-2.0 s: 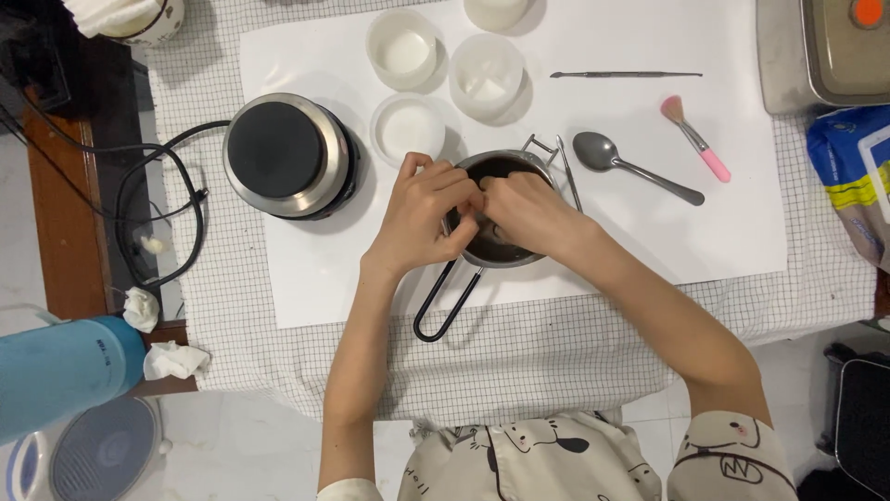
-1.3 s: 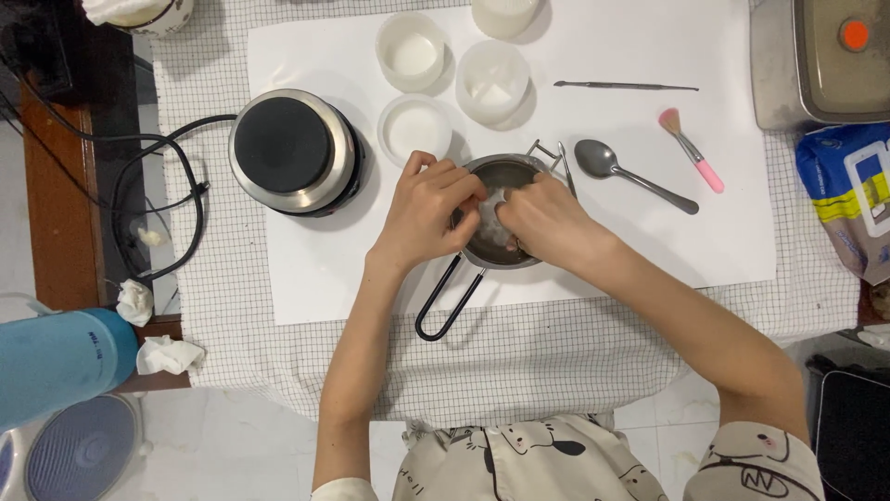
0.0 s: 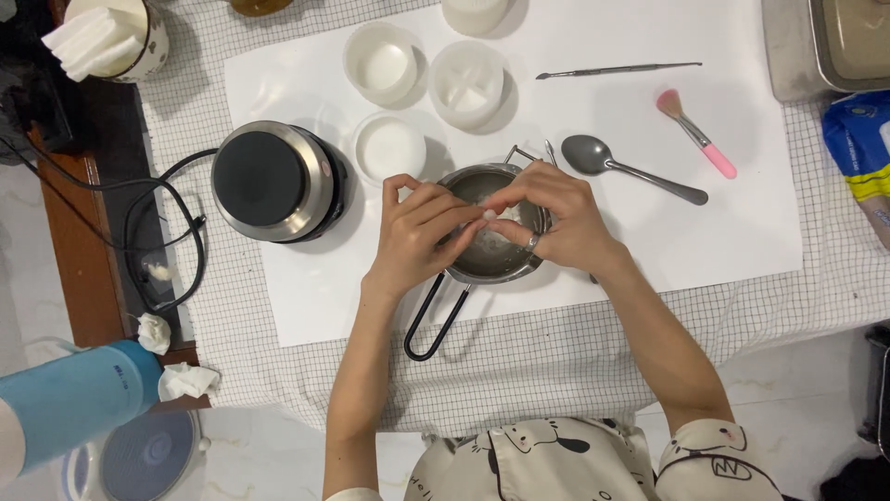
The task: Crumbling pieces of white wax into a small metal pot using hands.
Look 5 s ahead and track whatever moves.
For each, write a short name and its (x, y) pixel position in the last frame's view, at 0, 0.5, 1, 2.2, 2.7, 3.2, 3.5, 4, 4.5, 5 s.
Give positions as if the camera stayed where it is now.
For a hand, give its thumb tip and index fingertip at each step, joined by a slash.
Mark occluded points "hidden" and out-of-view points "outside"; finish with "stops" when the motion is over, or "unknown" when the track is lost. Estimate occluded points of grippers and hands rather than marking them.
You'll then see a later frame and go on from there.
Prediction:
white wax pieces: (489, 214) (486, 212) (484, 211) (483, 213) (483, 220) (493, 220) (486, 215) (491, 215) (486, 214) (509, 206)
left hand: (480, 215)/(481, 218) (484, 226)/(481, 221) (480, 212)/(484, 206) (482, 212)/(479, 221) (483, 213)/(473, 224) (494, 230)/(490, 226) (486, 219)/(484, 218) (492, 226)/(489, 212) (484, 213)/(480, 219) (421, 192)/(422, 209)
right hand: (484, 221)/(486, 207) (488, 213)/(482, 201) (486, 212)/(489, 203) (486, 211)/(489, 210) (481, 224)/(490, 227) (497, 212)/(501, 219) (488, 216)/(492, 213) (490, 216)/(497, 212) (488, 211)/(494, 216) (515, 201)/(514, 208)

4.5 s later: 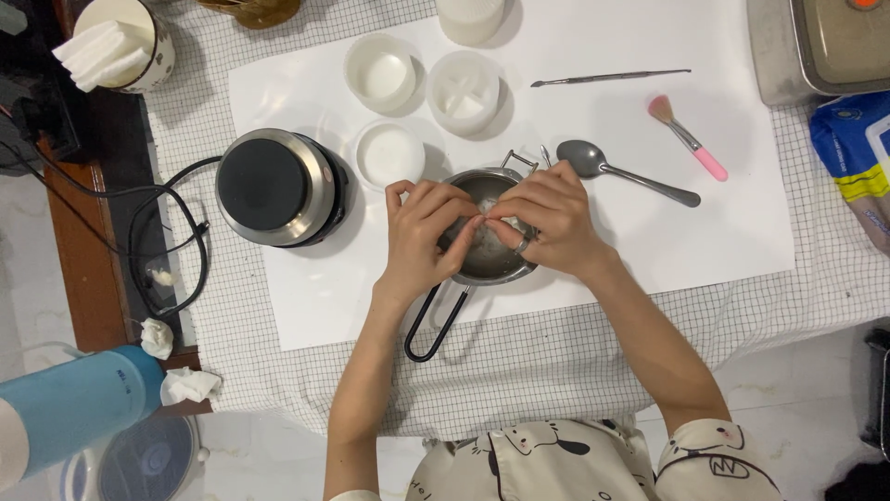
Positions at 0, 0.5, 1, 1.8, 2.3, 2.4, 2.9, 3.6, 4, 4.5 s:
white wax pieces: (484, 216) (506, 208) (490, 221) (483, 220) (488, 227) (489, 229) (486, 223) (485, 226) (480, 223) (474, 224)
left hand: (482, 215)/(478, 221) (420, 195)/(422, 211) (482, 223)/(472, 233) (480, 223)/(470, 231) (483, 234)/(476, 246) (483, 236)/(476, 248) (476, 220)/(478, 223) (483, 226)/(476, 238) (443, 209)/(442, 221) (458, 231)/(450, 239)
right hand: (486, 214)/(492, 218) (512, 203)/(511, 210) (495, 218)/(502, 219) (486, 218)/(489, 216) (490, 223)/(500, 233) (522, 195)/(519, 206) (490, 228)/(504, 226) (483, 225)/(493, 226) (506, 220)/(517, 223) (489, 222)/(484, 212)

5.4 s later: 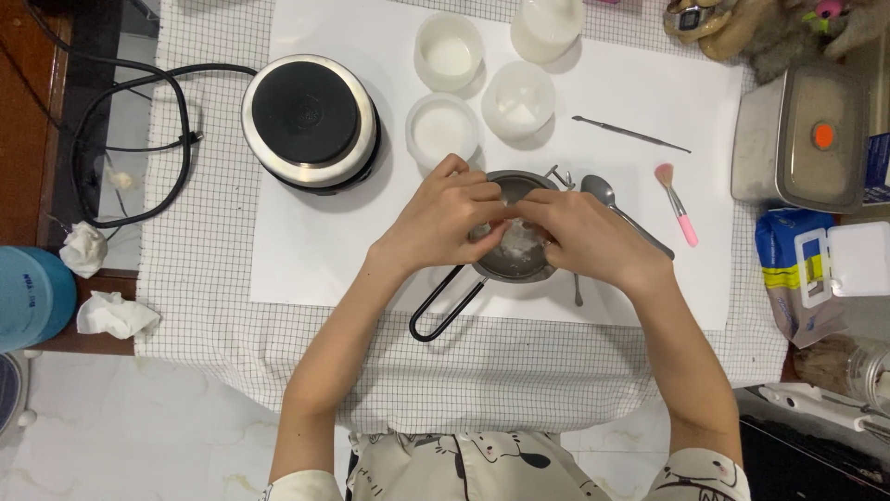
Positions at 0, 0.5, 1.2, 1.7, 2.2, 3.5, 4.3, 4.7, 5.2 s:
white wax pieces: (513, 223) (502, 229) (493, 229) (512, 216) (518, 227) (504, 226) (502, 230) (513, 217) (505, 223)
left hand: (508, 223)/(495, 226) (502, 229)/(491, 227) (487, 205)/(485, 212) (504, 231)/(494, 223) (508, 229)/(507, 225) (497, 209)/(500, 211) (493, 192)/(499, 198) (503, 210)/(507, 199) (500, 201)/(492, 203)
right hand: (551, 236)/(517, 223) (514, 231)/(508, 227) (503, 251)/(505, 228) (526, 222)/(518, 214) (523, 228)/(531, 223) (513, 228)/(514, 221) (510, 239)/(510, 240) (531, 230)/(521, 218) (508, 237)/(512, 221)

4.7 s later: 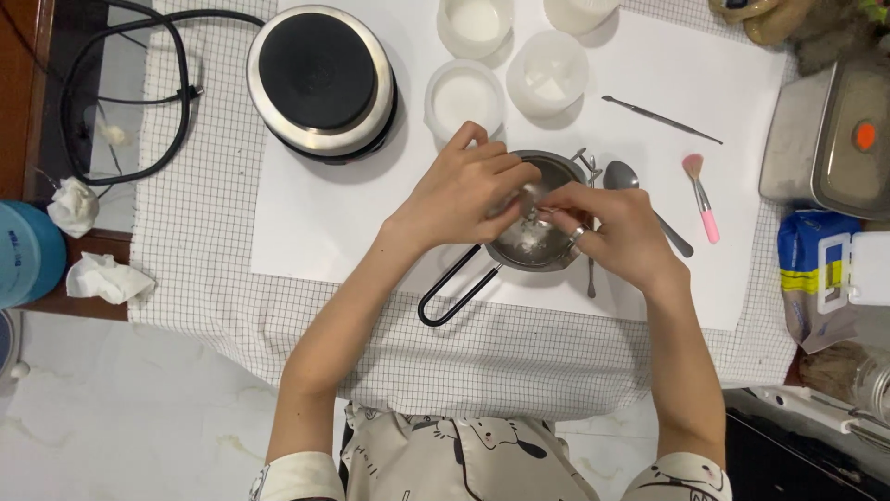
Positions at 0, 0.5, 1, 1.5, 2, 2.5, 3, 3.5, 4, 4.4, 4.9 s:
white wax pieces: (534, 203) (524, 209) (529, 191) (535, 202) (531, 209) (545, 208) (547, 199) (558, 211) (559, 215) (558, 211) (529, 213)
left hand: (526, 196)/(531, 184) (522, 185)/(513, 187) (525, 197)/(520, 187) (533, 206)/(503, 217) (526, 187)/(545, 186) (544, 209)/(537, 202) (543, 201)/(544, 203) (554, 213)/(548, 220) (545, 209)/(525, 221) (551, 210)/(547, 215) (537, 216)/(539, 207)
right hand: (552, 219)/(543, 205) (525, 223)/(530, 207) (559, 203)/(542, 196) (546, 202)/(555, 204) (553, 224)/(541, 226) (550, 214)/(547, 203) (550, 195)/(554, 196) (560, 209)/(558, 217) (580, 209)/(566, 229) (564, 205)/(558, 220) (529, 233)/(537, 223)

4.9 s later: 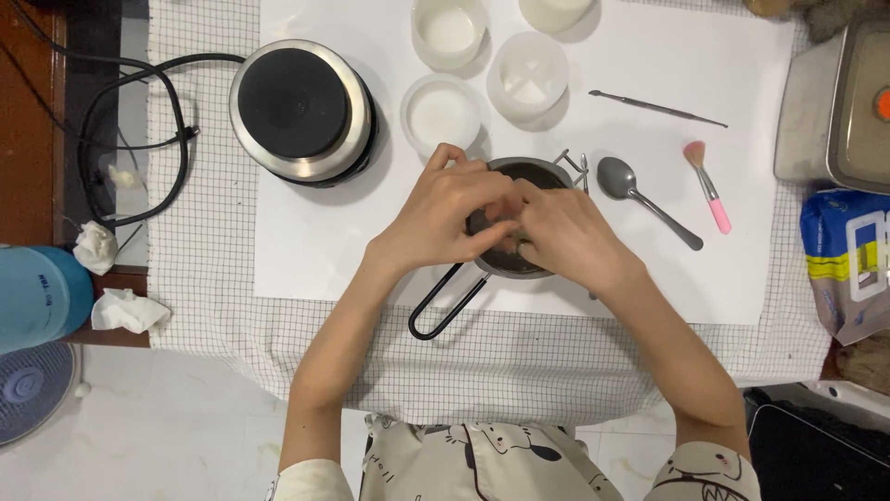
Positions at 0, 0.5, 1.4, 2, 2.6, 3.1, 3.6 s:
white wax pieces: (512, 220) (516, 208) (506, 219) (510, 208) (522, 212) (528, 211) (522, 206)
left hand: (514, 224)/(513, 216) (504, 205)/(509, 208) (492, 212)/(493, 212) (503, 218)/(498, 206) (507, 218)/(509, 210) (515, 215)/(511, 213) (511, 205)/(508, 214)
right hand: (518, 238)/(526, 228) (537, 212)/(545, 221) (523, 242)/(531, 224) (534, 215)/(520, 204) (540, 217)/(528, 200) (538, 209)/(527, 192) (537, 221)/(530, 216)

